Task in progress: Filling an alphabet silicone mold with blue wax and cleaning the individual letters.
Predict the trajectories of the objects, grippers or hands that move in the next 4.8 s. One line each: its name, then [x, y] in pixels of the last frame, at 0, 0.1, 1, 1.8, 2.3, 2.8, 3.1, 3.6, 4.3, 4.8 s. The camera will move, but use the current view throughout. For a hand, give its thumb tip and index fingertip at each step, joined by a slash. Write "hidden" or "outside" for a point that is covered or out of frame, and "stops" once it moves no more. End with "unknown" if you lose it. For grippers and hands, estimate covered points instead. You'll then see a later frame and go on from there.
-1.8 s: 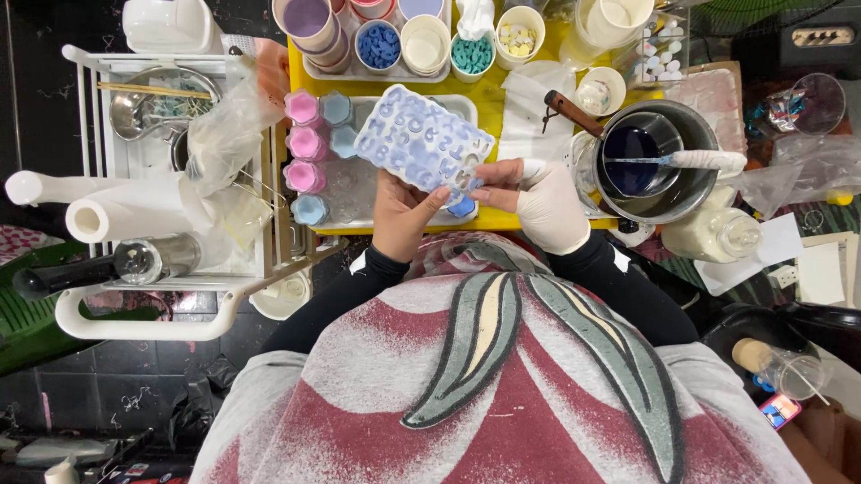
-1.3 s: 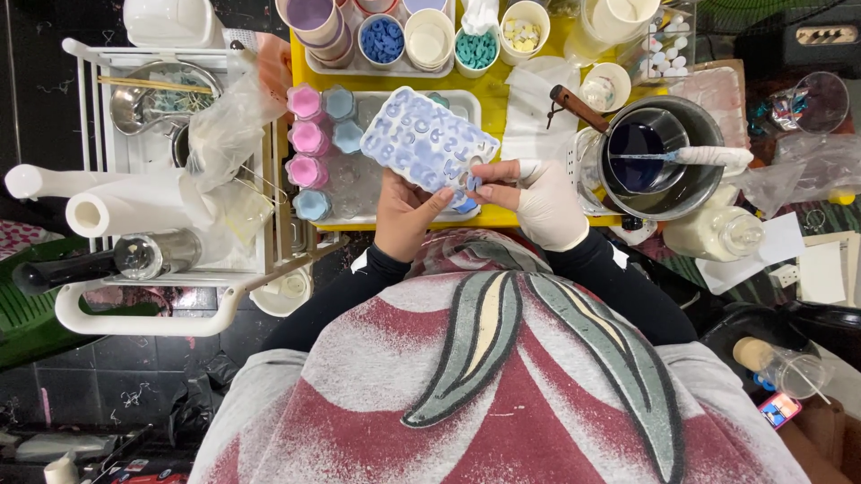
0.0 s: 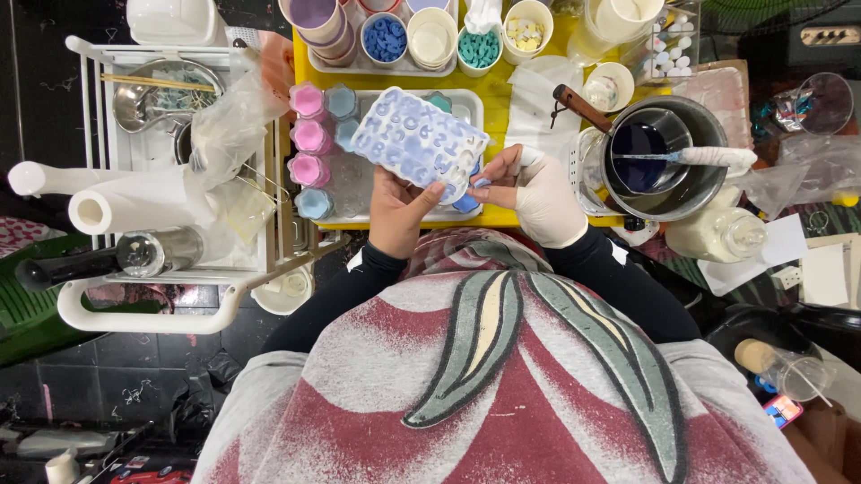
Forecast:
white silicone alphabet mold with blue wax: [418, 142] [408, 140] [371, 135] [426, 140] [427, 144] [409, 144] [358, 131] [382, 138] [416, 139] [424, 143]
small blue wax letter: [482, 183] [480, 182] [456, 173] hidden hidden hidden hidden hidden hidden hidden
small blue wax letter: hidden hidden hidden [451, 173] [466, 164] [480, 158] [439, 181] hidden hidden hidden
left hand: [439, 186]/[409, 144] [432, 182]/[401, 142] [397, 174]/[362, 139] [432, 182]/[417, 144] [431, 184]/[417, 145] [408, 176]/[392, 138] [363, 165]/[343, 130] [383, 176]/[367, 144] [415, 173]/[404, 142] [414, 172]/[411, 151]
right hand: [482, 191]/[491, 173] [478, 193]/[488, 171] [458, 188]/[453, 164] [466, 190]/[454, 168] [477, 162]/[461, 165] [492, 154]/[484, 166] [444, 189]/[447, 178] [447, 171]/[454, 162] [441, 204]/[445, 179] [442, 201]/[434, 185]

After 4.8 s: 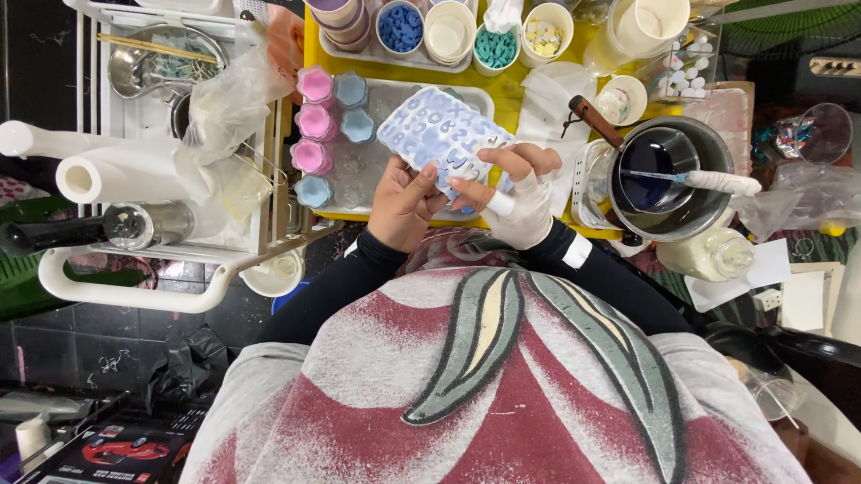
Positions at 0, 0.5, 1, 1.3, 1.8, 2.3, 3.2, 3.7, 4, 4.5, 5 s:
white silicone alphabet mold with blue wax: [443, 140] [434, 133] [432, 125] [431, 122] [417, 131] [447, 145] [505, 149] [523, 131] [515, 128] [549, 132] [549, 132]
small blue wax letter: hidden hidden hidden hidden [460, 186] [532, 182] [663, 209] [661, 203] [653, 200] [623, 185] [593, 197]
left hand: [429, 168]/[426, 147] [429, 166]/[420, 140] [434, 165]/[417, 131] [434, 165]/[415, 130] [427, 163]/[408, 130] [437, 178]/[434, 148] [477, 145]/[483, 133] [501, 125]/[504, 120] [493, 116]/[471, 106] [503, 149]/[494, 148] [581, 191]/[601, 180]
right hand: [455, 200]/[451, 183] [455, 192]/[461, 181] [455, 190]/[466, 175] [457, 189]/[467, 179] [462, 191]/[467, 182] [520, 183]/[538, 177] [657, 211]/[669, 212] [651, 202]/[668, 199] [640, 204]/[656, 199] [619, 187]/[638, 178] [592, 198]/[606, 186]

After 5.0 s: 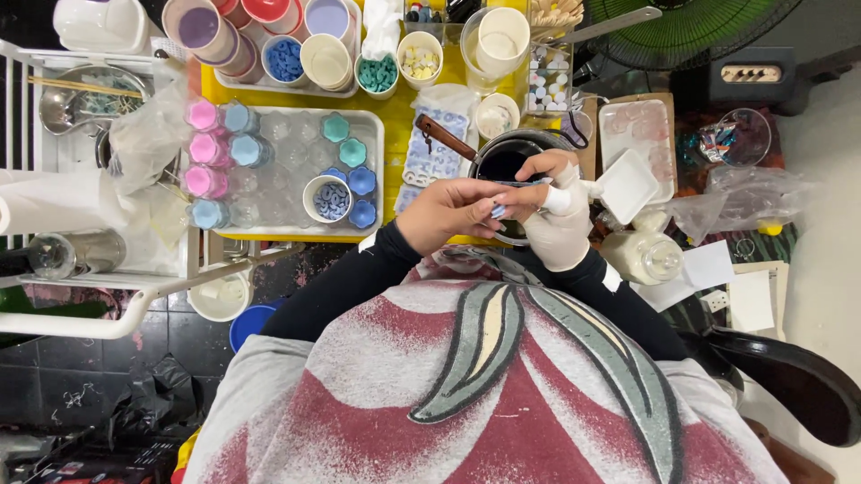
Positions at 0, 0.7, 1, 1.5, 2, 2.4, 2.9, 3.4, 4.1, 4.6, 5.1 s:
small blue wax letter: [498, 211] [445, 193] [414, 203] [401, 212] [414, 205] [421, 198] [420, 204] [421, 199] [417, 200] [419, 209] [416, 215]
left hand: [489, 205]/[510, 194] [438, 201]/[439, 191] [410, 214]/[400, 173] [398, 220]/[389, 178] [407, 214]/[420, 197] [411, 202]/[418, 196] [408, 207]/[416, 201] [408, 203]/[413, 186] [403, 208]/[397, 169] [405, 213]/[393, 168] [404, 218]/[389, 167]
right hand: [495, 212]/[502, 201] [458, 206]/[453, 194] [425, 204]/[425, 207] [418, 204]/[418, 204] [540, 195]/[553, 192] [533, 205]/[544, 199] [540, 204]/[555, 207] [445, 211]/[444, 193] [426, 215]/[424, 203] [437, 208]/[426, 216] [430, 213]/[426, 223]

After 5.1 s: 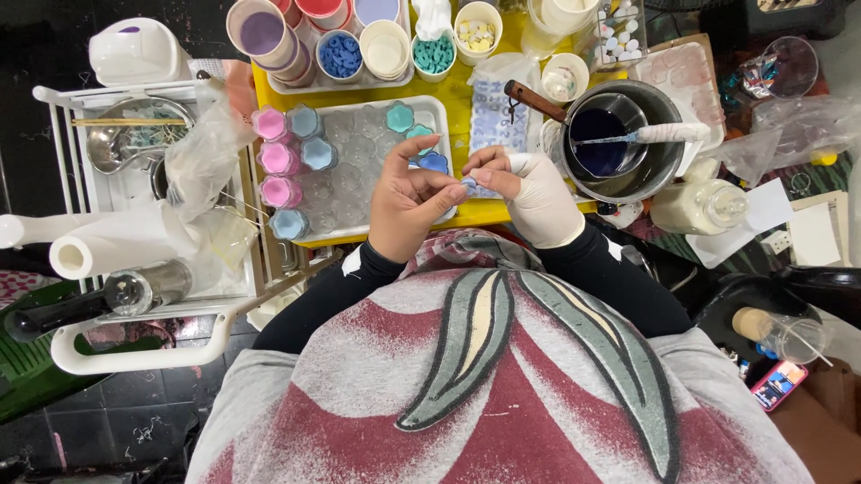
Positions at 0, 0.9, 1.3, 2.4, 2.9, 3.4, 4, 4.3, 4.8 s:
left hand: [457, 189]/[433, 140] [464, 190]/[451, 148] [453, 182]/[459, 156] [459, 211]/[443, 163] [457, 209]/[439, 161] [458, 211]/[439, 157] [458, 201]/[447, 157] [463, 208]/[447, 152] [463, 208]/[447, 151]
right hand: [483, 179]/[480, 190] [488, 189]/[483, 182] [477, 192]/[481, 179] [472, 205]/[478, 189] stops

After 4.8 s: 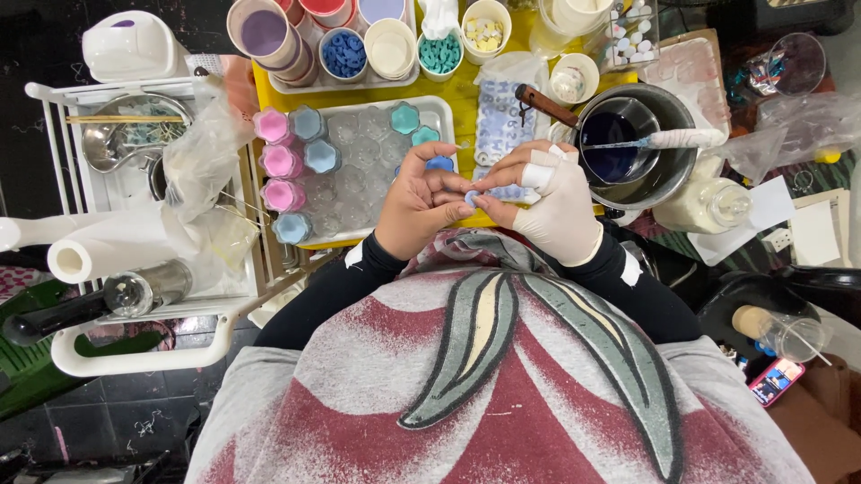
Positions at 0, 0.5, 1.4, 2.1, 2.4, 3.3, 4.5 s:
small blue wax letter: [471, 198] [472, 189] [461, 181] [476, 186] [485, 184] [511, 208] [520, 192]
left hand: [466, 207]/[451, 150] [463, 195]/[468, 165] [449, 170]/[454, 175] [464, 175]/[472, 175] [470, 185]/[483, 170] [506, 216]/[513, 190] [524, 205]/[527, 179]
right hand: [479, 203]/[482, 190] [492, 189]/[489, 179] [598, 151]/[591, 155] [613, 157]/[626, 152] [627, 159]/[623, 159] [524, 214]/[522, 203] [535, 196]/[527, 187]

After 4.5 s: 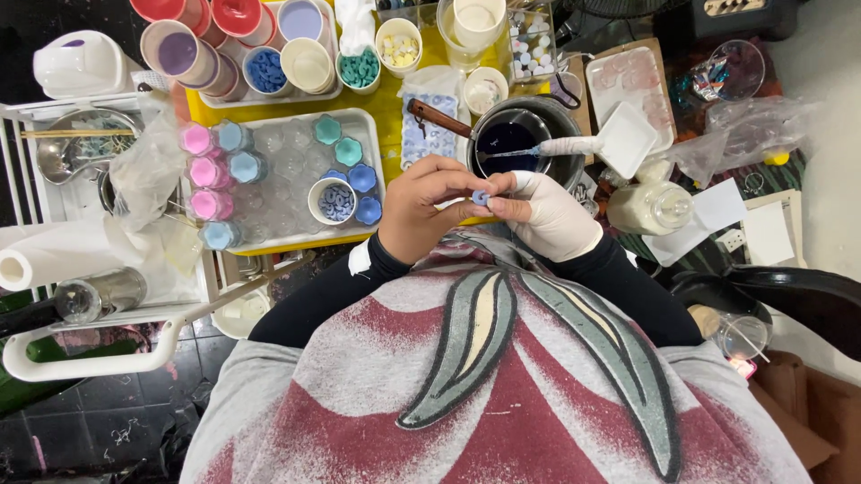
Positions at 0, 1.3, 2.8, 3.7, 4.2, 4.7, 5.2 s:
white silicone alphabet mold with blue wax: [430, 132] [430, 132] [430, 132] [370, 119] [381, 117] [324, 140] [278, 189]
small blue wax letter: [480, 198] [340, 194] hidden hidden hidden hidden hidden
left hand: [484, 211]/[485, 185] [351, 201]/[336, 186] [416, 123]/[377, 114] [413, 131]/[402, 112] [421, 141]/[408, 123] [389, 164]/[371, 145] [398, 180]/[385, 148]
right hand: [495, 202]/[489, 193] [509, 170]/[505, 184] [537, 192]/[529, 199] [529, 187]/[520, 197] [548, 178]/[541, 189] [531, 176]/[523, 189] [455, 213]/[451, 187]

